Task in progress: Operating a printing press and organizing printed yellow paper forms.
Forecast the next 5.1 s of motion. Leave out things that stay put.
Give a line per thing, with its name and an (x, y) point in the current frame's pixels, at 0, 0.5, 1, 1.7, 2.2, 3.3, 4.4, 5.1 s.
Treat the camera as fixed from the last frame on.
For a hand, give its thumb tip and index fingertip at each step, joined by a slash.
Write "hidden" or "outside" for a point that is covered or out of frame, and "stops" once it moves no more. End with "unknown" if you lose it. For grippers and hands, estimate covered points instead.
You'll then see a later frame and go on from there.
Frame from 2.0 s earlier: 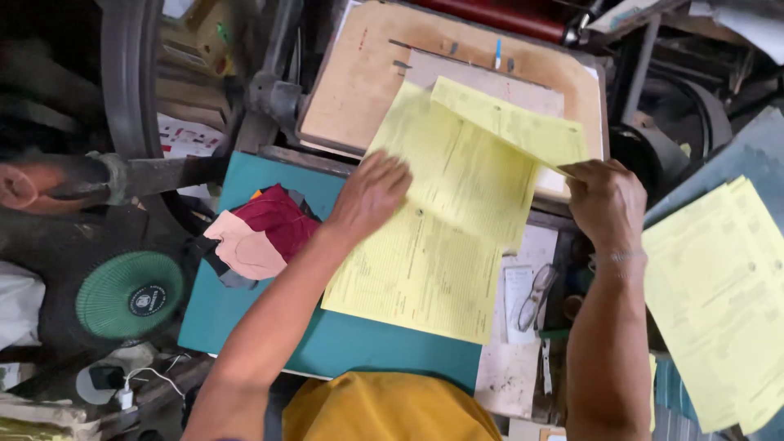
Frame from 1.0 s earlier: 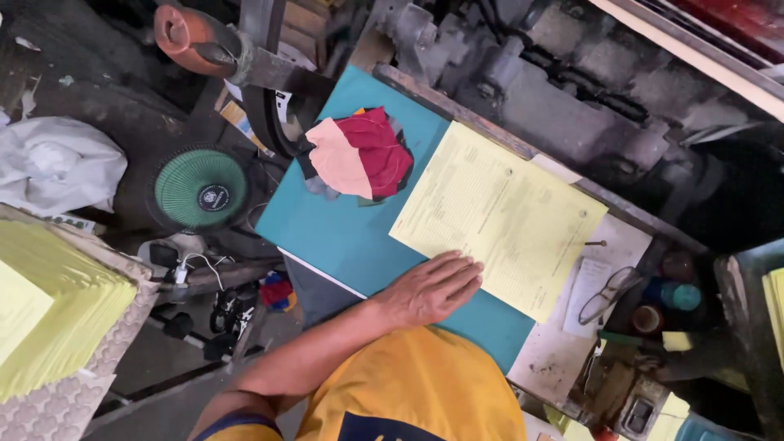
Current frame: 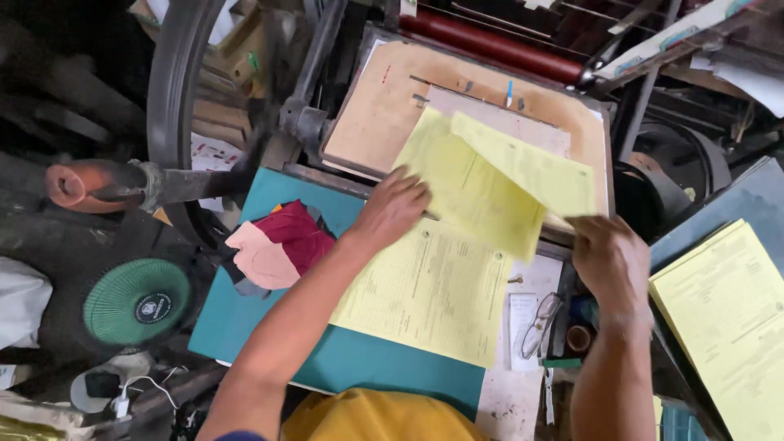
yellow paper form: (463, 186) (415, 294) (437, 308) (437, 308) (437, 308) hidden hidden hidden
yellow paper form: (527, 169) (497, 139) (497, 139) (497, 139) (460, 216) (425, 286) hidden hidden
yellow paper form: (731, 325) (731, 325) (749, 347) (666, 307) (507, 152) hidden (421, 271) (437, 299)
yellow paper form: hidden hidden hidden (767, 335) (767, 335) (767, 363) (486, 131) hidden
yellow paper form: hidden hidden hidden hidden hidden hidden (729, 313) (744, 344)
left hand: (417, 208)/(425, 194) (368, 350)/(350, 286) (369, 358)/(368, 301) (443, 263)/(445, 221) (403, 236)/(415, 221) (376, 341)/(359, 273) (358, 302)/(370, 284) (380, 354)/(376, 275)
right hand: (586, 224)/(571, 217) (538, 217)/(541, 184) (715, 423)/(728, 419) (707, 400)/(684, 385) (560, 196)/(546, 187) (716, 440)/(736, 440) (531, 175)/(520, 168) (721, 431)/(730, 417)

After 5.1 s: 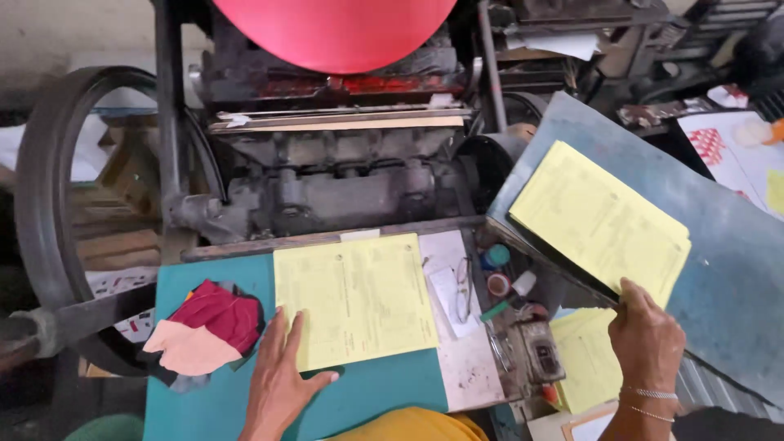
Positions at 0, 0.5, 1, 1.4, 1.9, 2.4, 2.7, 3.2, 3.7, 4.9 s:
yellow paper form: hidden hidden (351, 150) (343, 284) (354, 301) (354, 301) (354, 301) (354, 301) hidden hidden
yellow paper form: (601, 224) (609, 241) (412, 180) (362, 151) (357, 145) (350, 137) (345, 131) (351, 213) (349, 293) (363, 291)
yellow paper form: hidden hidden (588, 220) (588, 220) (588, 220) (615, 243) (556, 226) (368, 161) (356, 294) (356, 294)
yellow paper form: hidden hidden hidden hidden hidden hidden (599, 209) (599, 209) (599, 209) (508, 195)
left hand: (335, 378)/(300, 307) (333, 362)/(291, 297) (360, 220)/(333, 183) (301, 345)/(305, 321) (328, 376)/(292, 320) (333, 374)/(290, 312) (351, 269)/(339, 241) (322, 253)/(322, 233) (328, 366)/(280, 307) (371, 214)/(348, 177)
right hand: (620, 297)/(622, 283) (626, 307)/(638, 306) (467, 207)/(450, 201) (413, 169)/(401, 166) (551, 277)/(588, 242) (625, 318)/(634, 310) (611, 296)/(598, 280) (433, 179)/(419, 178) (421, 213)/(411, 189) (557, 248)/(542, 237)

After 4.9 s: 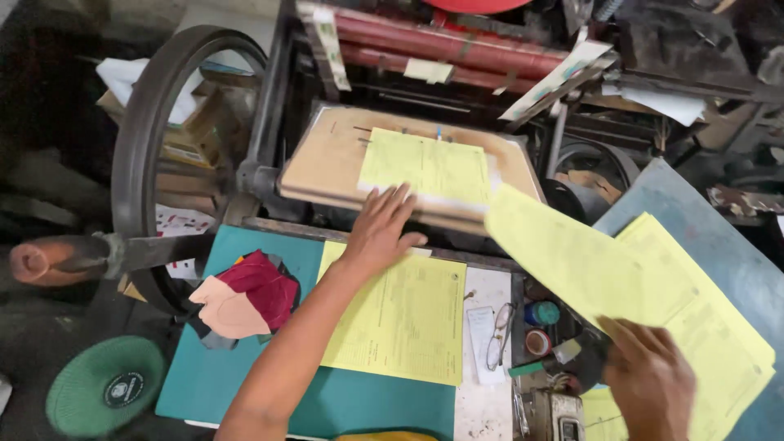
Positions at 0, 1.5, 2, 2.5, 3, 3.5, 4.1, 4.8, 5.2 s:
yellow paper form: (578, 263) hidden (428, 162) (403, 243) (379, 315) (393, 316) (393, 316) hidden hidden
yellow paper form: (704, 312) (669, 314) (575, 274) (446, 180) (428, 162) (428, 162) (428, 162) (364, 304) (390, 314)
yellow paper form: hidden hidden (682, 318) (682, 318) (682, 318) (670, 315) (574, 260) (424, 163) (424, 163)
left hand: (423, 239)/(411, 195) (344, 378)/(318, 310) (414, 262)/(407, 223) (354, 282)/(358, 262) (342, 381)/(321, 320) (342, 378)/(318, 315) (415, 253)/(406, 204) (318, 355)/(325, 334) (345, 385)/(324, 313)
right hand: (618, 337)/(603, 319) (673, 401)/(693, 399) (615, 351)/(596, 335) (506, 211)/(491, 204) (498, 266)/(498, 247) (669, 392)/(686, 387) (614, 341)/(602, 317) (465, 197)/(454, 186) (571, 331)/(597, 305)

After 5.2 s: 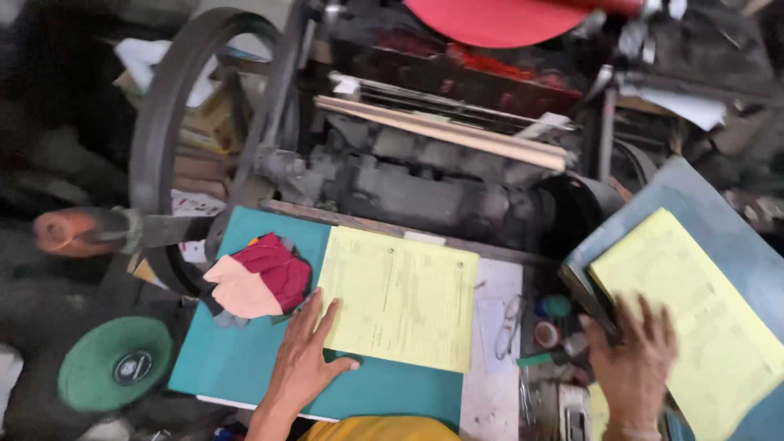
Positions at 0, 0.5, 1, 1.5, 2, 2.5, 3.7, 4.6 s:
yellow paper form: (440, 150) (440, 149) (440, 148) (395, 262) (396, 293) (400, 290) hidden hidden
yellow paper form: (692, 312) (707, 313) (525, 207) (444, 147) hidden hidden (382, 269) (395, 290)
yellow paper form: hidden hidden (682, 294) (682, 294) (682, 294) (683, 305) (443, 146) hidden
yellow paper form: hidden hidden hidden hidden hidden hidden (673, 279) (675, 306)
left hand: (354, 367)/(336, 295) (354, 355)/(332, 281) (436, 216)/(426, 167) (333, 296)/(344, 276) (354, 362)/(335, 294) (358, 347)/(338, 281) (322, 313)/(336, 295) (353, 349)/(334, 275)
right hand: (585, 321)/(613, 296) (678, 401)/(685, 397) (584, 285)/(568, 271) (505, 183)/(495, 178) (537, 267)/(546, 245) (668, 391)/(702, 385) (498, 178)/(487, 172) (659, 387)/(683, 387)

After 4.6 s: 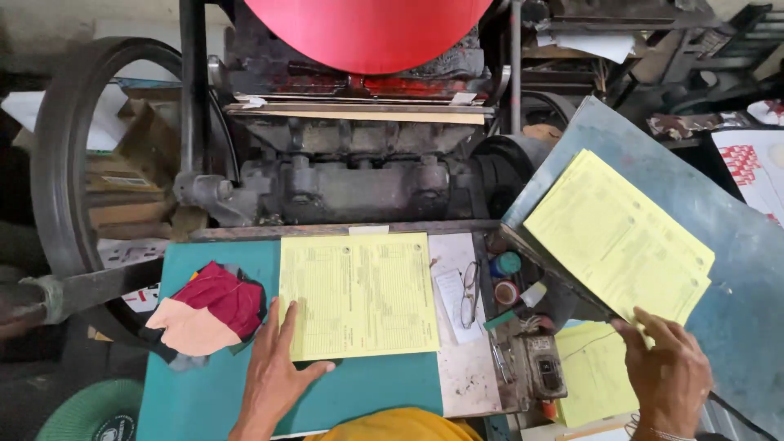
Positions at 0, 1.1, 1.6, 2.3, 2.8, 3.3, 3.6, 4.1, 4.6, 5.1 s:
yellow paper form: hidden (336, 284) (357, 289) (357, 289) (357, 289) hidden hidden hidden hidden hidden
yellow paper form: (620, 243) (372, 138) hidden hidden (350, 156) (331, 286) (331, 295) (346, 298) stops
yellow paper form: hidden (597, 225) (597, 225) (621, 231) (409, 164) (370, 142) (369, 141) (368, 139) (366, 137) (336, 238)
yellow paper form: hidden hidden hidden hidden (601, 217) (601, 217) (601, 217) (621, 237) (494, 199) (379, 140)
left hand: (328, 365)/(291, 298) (294, 333)/(302, 313) (327, 364)/(293, 307) (322, 309)/(293, 273) (353, 214)/(337, 177) (299, 350)/(290, 317) (332, 369)/(294, 305) (331, 363)/(293, 302) (379, 220)/(360, 176) (301, 287)/(304, 268)
right hand: (621, 322)/(641, 316) (423, 159)/(412, 154) (537, 256)/(548, 231) (633, 306)/(627, 306) (472, 198)/(455, 193) (420, 165)/(406, 157) (468, 227)/(471, 205) (636, 309)/(647, 302) (546, 252)/(527, 242) (432, 162)/(420, 160)

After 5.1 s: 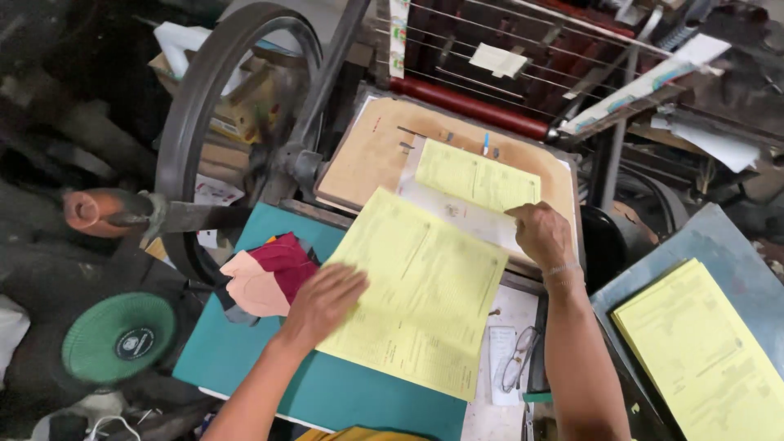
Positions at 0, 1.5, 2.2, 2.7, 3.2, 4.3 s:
yellow paper form: (414, 269) (431, 365) (431, 365) hidden hidden hidden
yellow paper form: (478, 179) (474, 173) (400, 303) (434, 361) stops
yellow paper form: (701, 353) (614, 319) (464, 180) hidden hidden (392, 306)
yellow paper form: hidden (731, 395) (731, 395) (731, 395) (738, 404) (461, 180)
left hand: (355, 296)/(365, 280) (437, 279)/(436, 236) (328, 346)/(343, 329) (357, 382)/(349, 318) (365, 376)/(346, 306) (323, 353)/(338, 336)
right hand: (523, 218)/(510, 212) (646, 409)/(633, 387) (506, 218)/(501, 209) (612, 379)/(657, 362) outside (501, 214)/(491, 204)

